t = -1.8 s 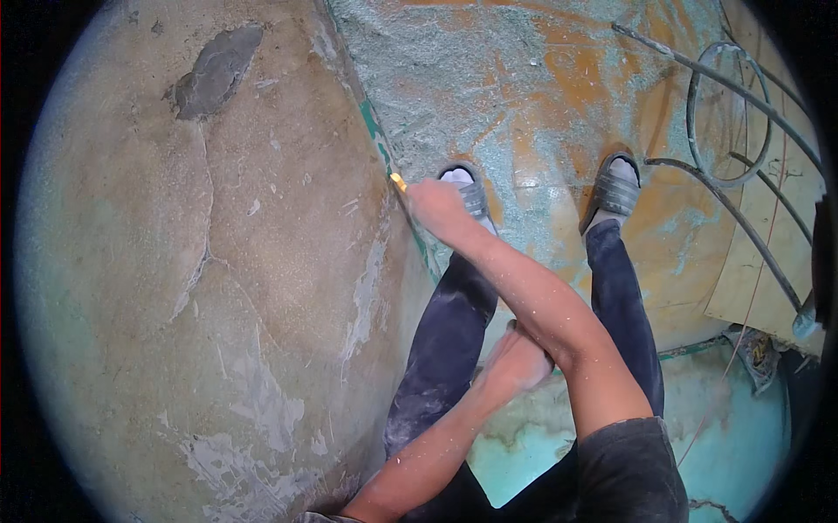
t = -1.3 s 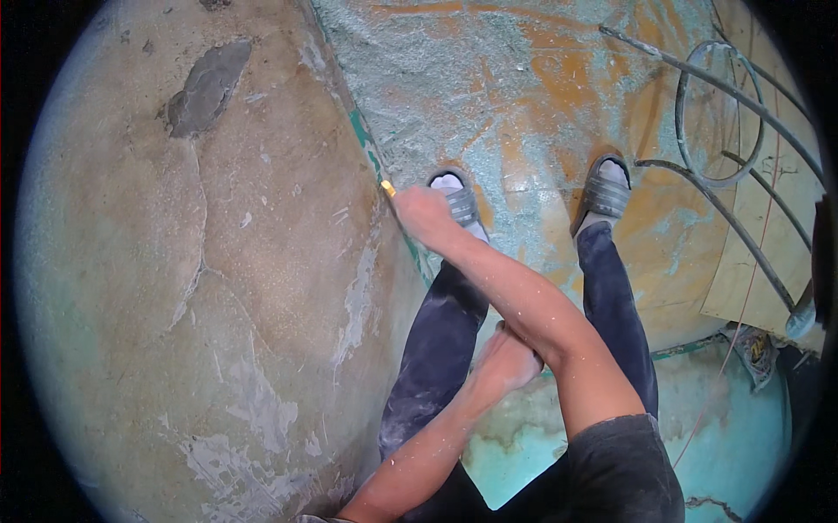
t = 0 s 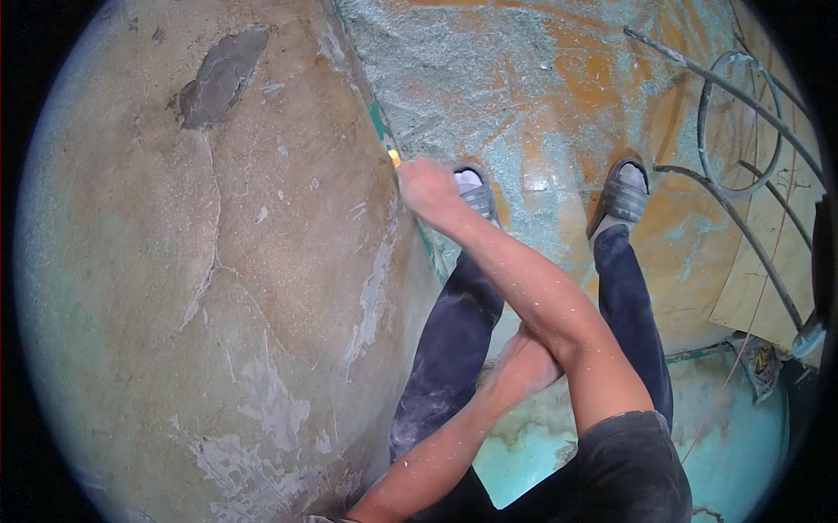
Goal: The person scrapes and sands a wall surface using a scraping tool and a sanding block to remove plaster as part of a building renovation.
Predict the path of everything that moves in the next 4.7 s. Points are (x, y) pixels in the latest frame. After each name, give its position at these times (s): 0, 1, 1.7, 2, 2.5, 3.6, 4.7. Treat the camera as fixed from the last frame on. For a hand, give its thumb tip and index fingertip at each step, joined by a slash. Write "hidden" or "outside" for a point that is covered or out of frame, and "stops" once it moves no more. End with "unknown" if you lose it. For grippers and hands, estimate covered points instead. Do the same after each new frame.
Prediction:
yellow scraper: (395, 161) (400, 140) (398, 144) (393, 137) (394, 135) (400, 155) (394, 161)
left hand: (571, 346)/(562, 328) (576, 346)/(571, 321) (581, 339)/(577, 318) (582, 339)/(576, 317) (580, 341)/(578, 317) (587, 334)/(579, 316) (581, 346)/(573, 326)
right hand: (407, 177)/(413, 180) (412, 150)/(416, 154) (413, 156)/(416, 159) (403, 154)/(408, 157) (404, 148)/(411, 152) (414, 172)/(418, 172) (408, 180)/(411, 183)

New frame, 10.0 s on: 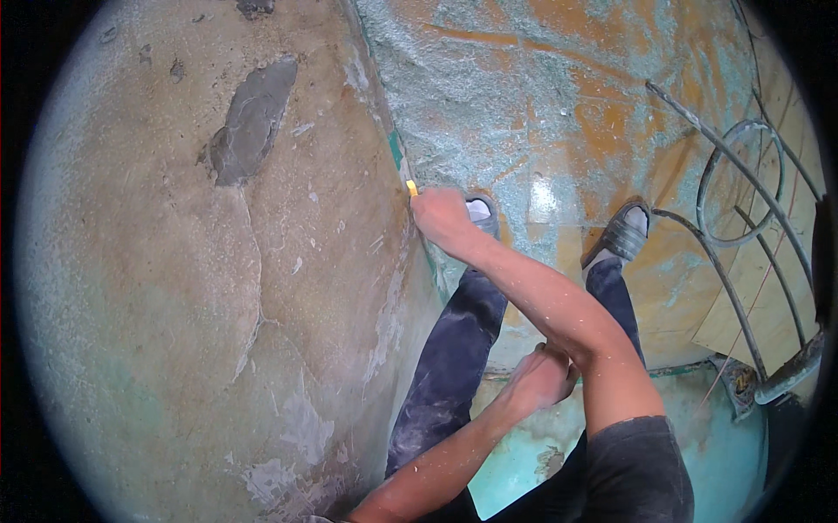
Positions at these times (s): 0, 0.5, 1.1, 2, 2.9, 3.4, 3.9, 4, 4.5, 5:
yellow scraper: (412, 191) (412, 204) (417, 207) (418, 220) (419, 201) (417, 200) (417, 200) (419, 197) (423, 194) (422, 191)
left hand: (576, 372)/(570, 358) (578, 378)/(571, 365) (575, 376)/(570, 363) (568, 376)/(565, 365) (560, 374)/(558, 363) (559, 371)/(556, 360) (551, 368)/(549, 360) (548, 368)/(546, 362) (552, 369)/(546, 364) (548, 379)/(532, 382)
right hand: (422, 209)/(426, 210) (421, 219)/(425, 221) (427, 229)/(433, 229) (431, 239)/(435, 240) (436, 230)/(438, 229) (430, 221)/(433, 221) stops

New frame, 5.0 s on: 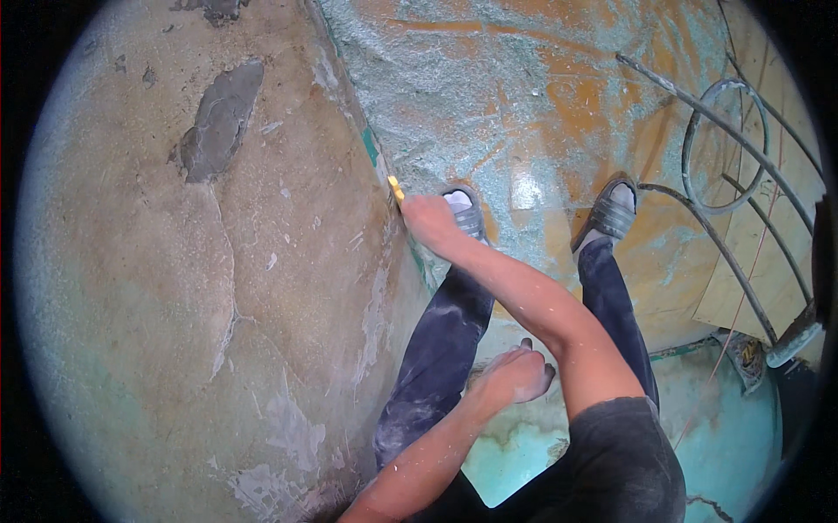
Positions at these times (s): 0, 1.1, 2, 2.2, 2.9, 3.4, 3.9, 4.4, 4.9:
yellow scraper: (397, 190) (390, 168) (392, 170) (388, 164) (387, 193) (388, 180) (405, 184) (617, 327) (628, 521)
dark sanding block: (547, 370) (547, 363) (551, 359) (550, 359) (547, 358) (541, 353) (528, 374) (515, 393) outside
left hand: (544, 367)/(527, 373) (544, 360)/(527, 365) (544, 362)/(535, 360) (545, 359)/(536, 357) (549, 358)/(546, 346) (540, 354)/(527, 358) (550, 357)/(542, 346) (516, 403)/(520, 393) outside
right hand: (405, 220)/(409, 220) (405, 197)/(407, 197) (400, 196)/(404, 197) (396, 193)/(400, 194) (398, 206)/(403, 207) (405, 199)/(407, 200) (419, 203)/(424, 201) (618, 347)/(622, 329) outside/(626, 503)

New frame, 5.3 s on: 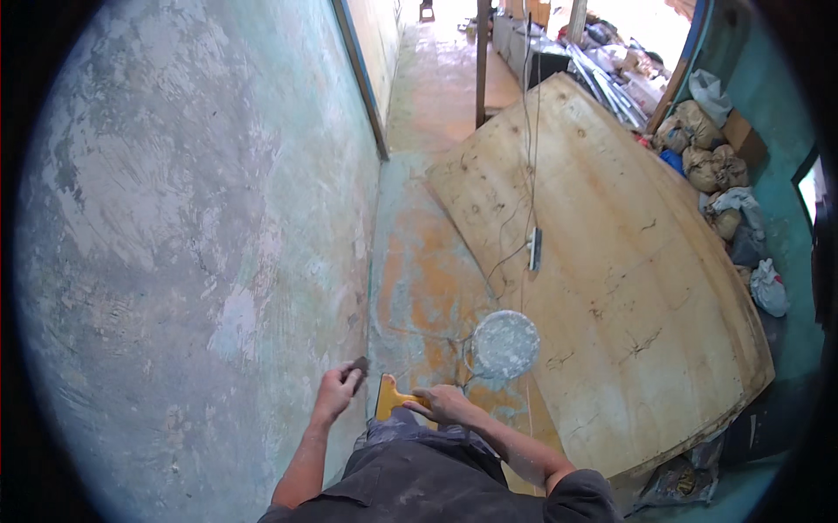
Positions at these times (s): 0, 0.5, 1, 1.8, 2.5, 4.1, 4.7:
yellow scraper: (395, 399) (433, 393) (434, 435) (460, 491) (520, 491) (541, 466) (525, 478)
dark sanding block: (357, 370) (413, 392) (415, 423) (408, 482) (495, 496) (505, 487) (469, 486)
left hand: (360, 375)/(365, 370) (408, 391)/(414, 386) (413, 423)/(419, 417) (406, 481)/(414, 475) (495, 496)/(492, 488) (502, 490)/(500, 481) (480, 485)/(474, 491)
right hand: (408, 406)/(416, 396) (448, 401)/(461, 395) (446, 444)/(457, 436) (475, 507)/(483, 486) (540, 492)/(533, 479) (557, 471)/(554, 453) (544, 482)/(540, 466)

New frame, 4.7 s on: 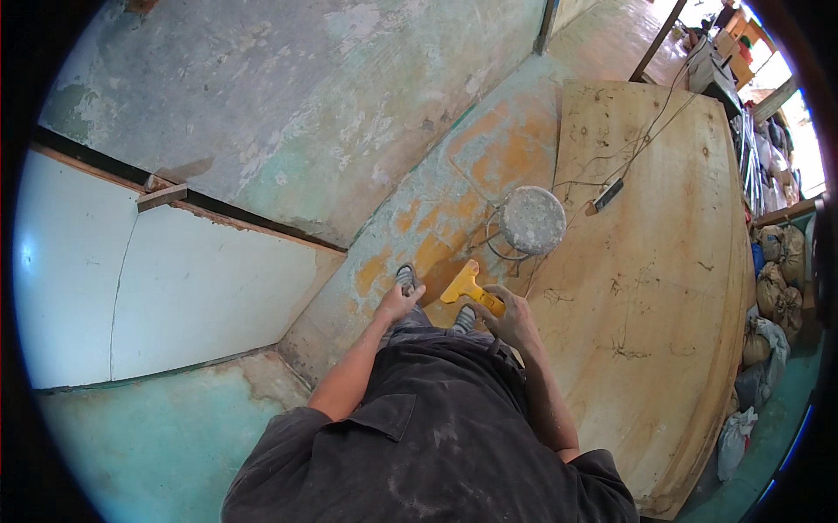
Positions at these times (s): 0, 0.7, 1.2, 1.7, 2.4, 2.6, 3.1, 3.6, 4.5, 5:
yellow scraper: (469, 286) (437, 243) (377, 232) (360, 235) (352, 237) (359, 239) (357, 239) (359, 237) (359, 228) (360, 229)
left hand: (421, 289)/(410, 297) (354, 285)/(344, 284) (349, 276)/(345, 277) (360, 326)/(363, 327) (352, 313)/(359, 318) (353, 308)/(357, 316) (358, 302)/(361, 309) (360, 303)/(363, 311) (357, 308)/(362, 313) (367, 287)/(370, 296)
right hand: (481, 306)/(489, 291) (443, 260)/(452, 253) (378, 240)/(380, 243) (361, 240)/(363, 240) (355, 240)/(355, 242) (356, 242)/(353, 247) (356, 243)/(354, 247) (356, 241)/(354, 245) (359, 234)/(356, 238) (361, 234)/(359, 237)

